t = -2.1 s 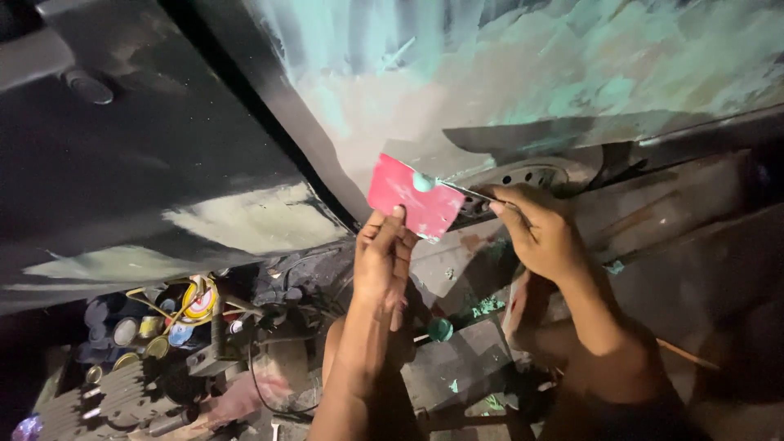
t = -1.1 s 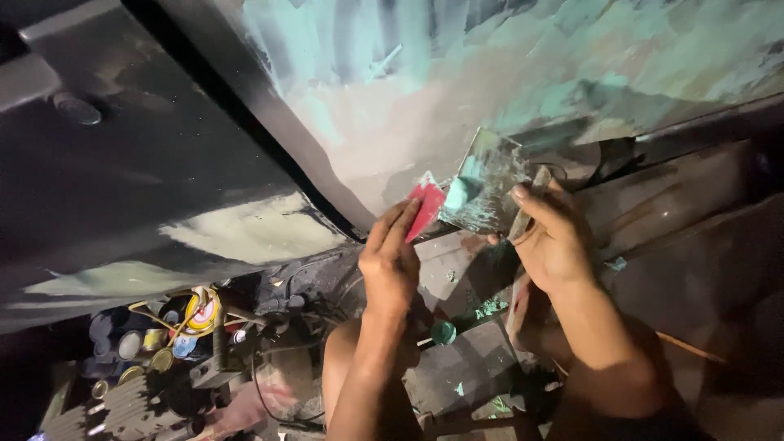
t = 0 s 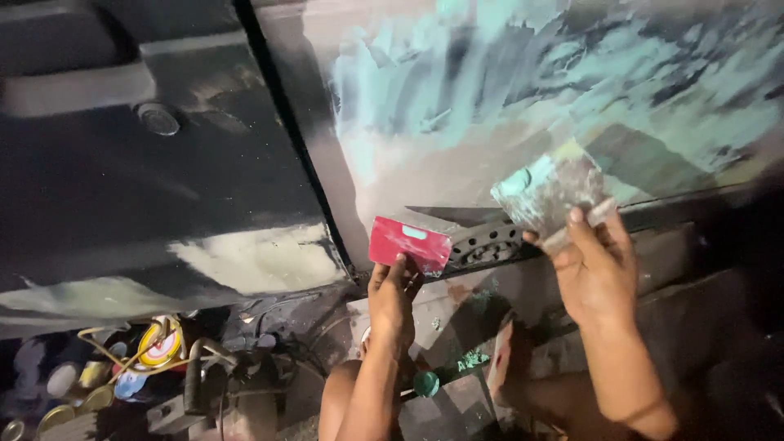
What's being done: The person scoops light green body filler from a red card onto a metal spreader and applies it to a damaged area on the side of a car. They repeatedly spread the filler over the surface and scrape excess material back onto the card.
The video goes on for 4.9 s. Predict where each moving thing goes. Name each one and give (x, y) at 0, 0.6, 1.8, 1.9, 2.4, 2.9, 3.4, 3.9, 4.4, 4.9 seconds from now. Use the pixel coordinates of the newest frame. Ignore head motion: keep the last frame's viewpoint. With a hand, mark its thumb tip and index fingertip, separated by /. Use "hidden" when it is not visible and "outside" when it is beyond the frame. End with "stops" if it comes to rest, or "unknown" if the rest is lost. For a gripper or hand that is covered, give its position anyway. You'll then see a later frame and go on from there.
red plastic card: (410, 244) (394, 245) (375, 245) (374, 247) (407, 250) (402, 254) (405, 254) (405, 249) stops
metal filler spreader: (554, 194) (429, 141) (401, 157) (377, 186) (446, 144) (460, 82) (439, 176) (468, 120) (518, 121) (463, 130)
left hand: (404, 254)/(405, 251) (384, 258)/(388, 257) (389, 257)/(393, 252) (396, 260)/(394, 249) (397, 258)/(401, 259) (393, 264)/(393, 249) (396, 263)/(398, 259) (397, 256)/(399, 252) (392, 262)/(395, 254) (394, 250)/(396, 244)
right hand: (576, 212)/(577, 202) (431, 174)/(408, 151) (398, 192)/(388, 160) (386, 220)/(367, 189) (445, 178)/(430, 160) (492, 107)/(436, 91) (441, 206)/(426, 189) (468, 158)/(454, 133) (530, 140)/(507, 119) (462, 158)/(444, 135)

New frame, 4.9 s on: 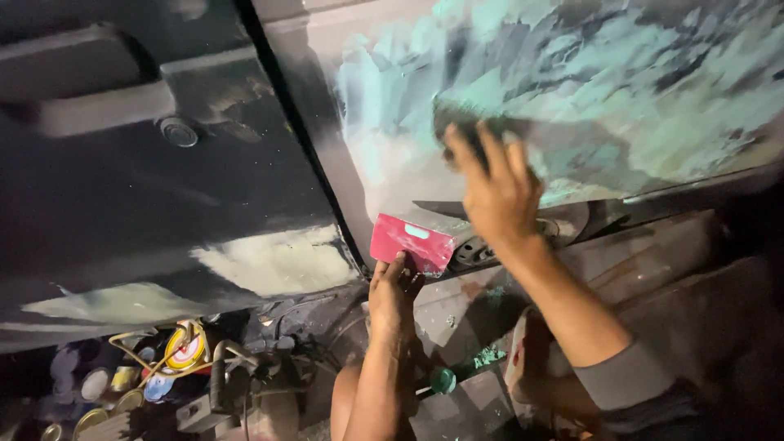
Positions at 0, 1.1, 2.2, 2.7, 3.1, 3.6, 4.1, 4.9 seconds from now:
red plastic card: (412, 244) (399, 247) (408, 247) (400, 242) (383, 247) (362, 246) (372, 246) (418, 240)
metal filler spreader: (466, 126) (461, 162) (485, 147) (485, 145) (486, 269) (571, 226) (510, 238) (631, 158)
left hand: (405, 247)/(406, 241) (390, 257)/(391, 252) (399, 258)/(400, 258) (393, 256)/(391, 255) (376, 259)/(375, 253) (355, 256)/(352, 249) (366, 255)/(360, 245) (408, 251)/(409, 258)
right hand: (466, 154)/(447, 133) (463, 186)/(442, 167) (490, 166)/(477, 150) (494, 169)/(470, 152) (495, 278)/(483, 268) (583, 238)/(590, 240) (525, 256)/(524, 253) (614, 188)/(643, 151)

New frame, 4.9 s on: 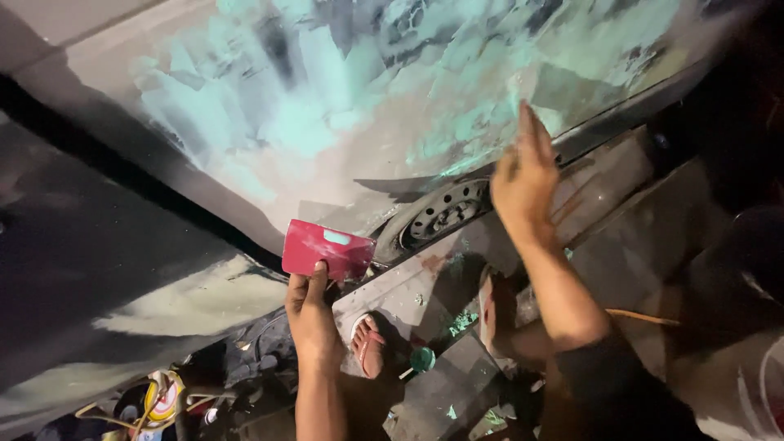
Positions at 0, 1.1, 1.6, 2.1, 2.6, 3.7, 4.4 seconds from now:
red plastic card: (328, 252) (310, 260) (321, 271) (324, 268) (326, 263) (331, 260) (357, 256)
metal filler spreader: (521, 113) (479, 122) (449, 181) (472, 136) (521, 83) (503, 84) (454, 202)
left hand: (320, 266)/(323, 273) (301, 274)/(303, 264) (314, 281)/(313, 271) (315, 280)/(320, 274) (317, 277)/(321, 267) (324, 275)/(330, 272) (347, 271)/(351, 263)
right hand: (515, 146)/(528, 104) (477, 138)/(486, 120) (442, 195)/(446, 177) (465, 172)/(452, 149) (539, 118)/(517, 83) (515, 110)/(485, 79) (467, 222)/(468, 195)

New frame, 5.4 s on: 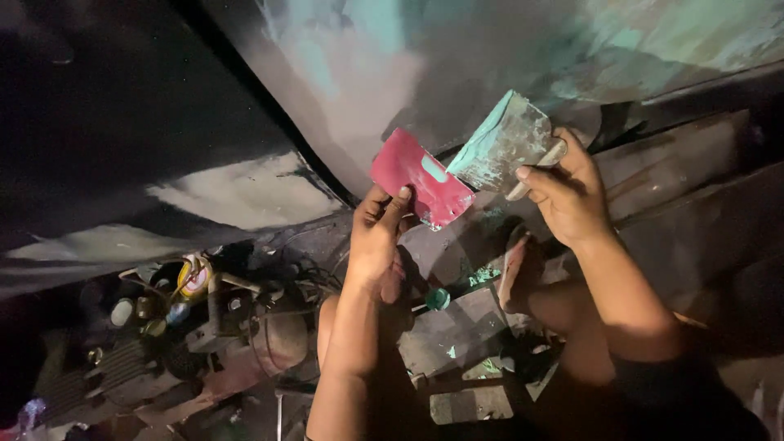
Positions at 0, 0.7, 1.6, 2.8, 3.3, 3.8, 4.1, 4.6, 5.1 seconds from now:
red plastic card: (423, 179) (420, 178) (421, 178) (410, 179) (367, 167) (427, 188) (424, 181) (399, 174) (392, 179)
metal filler spreader: (507, 146) (506, 148) (503, 152) (464, 180) (494, 159) (491, 167) (518, 154) outside (452, 106)
left hand: (407, 189)/(411, 187) (408, 188)/(415, 181) (410, 192)/(414, 190) (397, 190)/(401, 189) (368, 182)/(369, 184) (406, 199)/(420, 188) (407, 192)/(421, 187) (390, 190)/(383, 218) (383, 194)/(382, 215)
right hand: (521, 170)/(537, 142) (520, 166)/(527, 147) (512, 174)/(526, 146) (479, 207)/(475, 188) (501, 175)/(518, 145) (496, 185)/(512, 145) (530, 179)/(547, 137) (535, 43)/outside (460, 137)/(436, 102)

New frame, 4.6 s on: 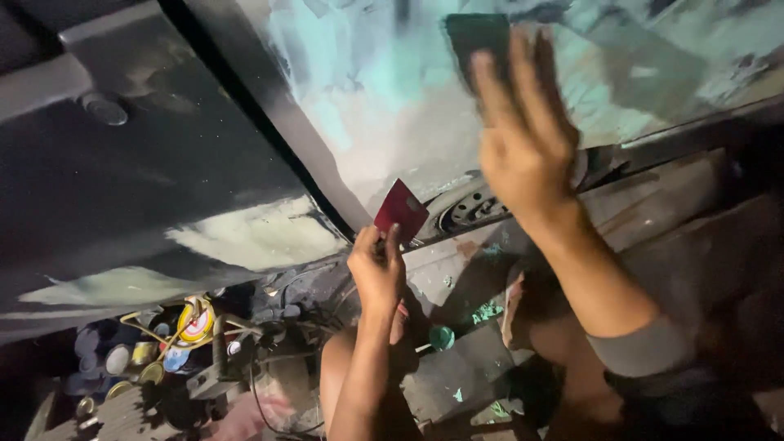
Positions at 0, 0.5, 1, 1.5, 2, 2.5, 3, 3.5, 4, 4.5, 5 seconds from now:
metal filler spreader: (479, 51) (447, 150) (479, 58) (471, 171) (528, 31) (509, 41) (487, 51) (579, 18) (586, 21) outside (468, 111)
right hand: (516, 99)/(490, 66) (455, 177)/(433, 147) (483, 118)/(452, 66) (468, 189)/(459, 174) (525, 71)/(503, 35) unknown

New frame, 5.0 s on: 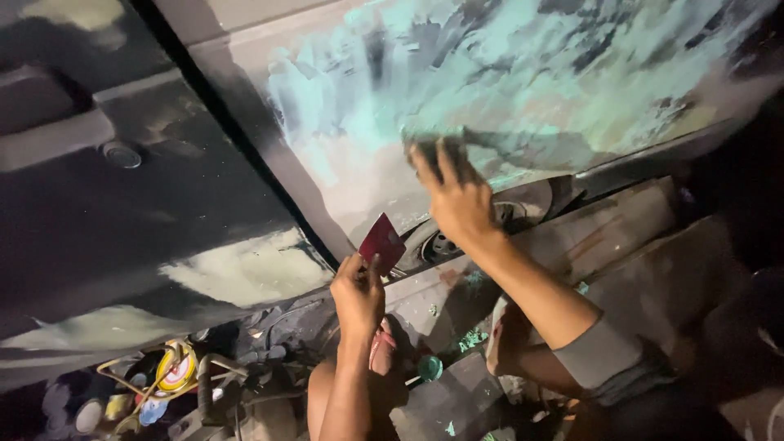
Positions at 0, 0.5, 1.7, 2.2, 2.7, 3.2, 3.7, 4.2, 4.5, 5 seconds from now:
red plastic card: (381, 245) (383, 247) (386, 248) (381, 251) (373, 247) (383, 250) (380, 244) (390, 242) (397, 242) (400, 241)
metal filler spreader: (434, 147) hidden (437, 60) (442, 62) (448, 63) (452, 115) (461, 208) (470, 201) (476, 209) (473, 214)
left hand: (372, 260)/(375, 270) (376, 258)/(376, 272) (379, 260)/(374, 280) (373, 263)/(370, 282) (366, 264)/(362, 282) (377, 264)/(373, 282) (374, 254)/(379, 260) (375, 259)/(377, 255) (381, 258)/(385, 253) (384, 257)/(388, 256)
right hand: (428, 176)/(414, 157) (542, 39)/(528, 3) (453, 109)/(417, 77) (505, 42)/(445, 7) (464, 67)/(432, 62) (483, 159)/(430, 130) (468, 224)/(471, 206) (473, 227)/(492, 195) (478, 236)/(498, 203) (478, 243)/(498, 211)

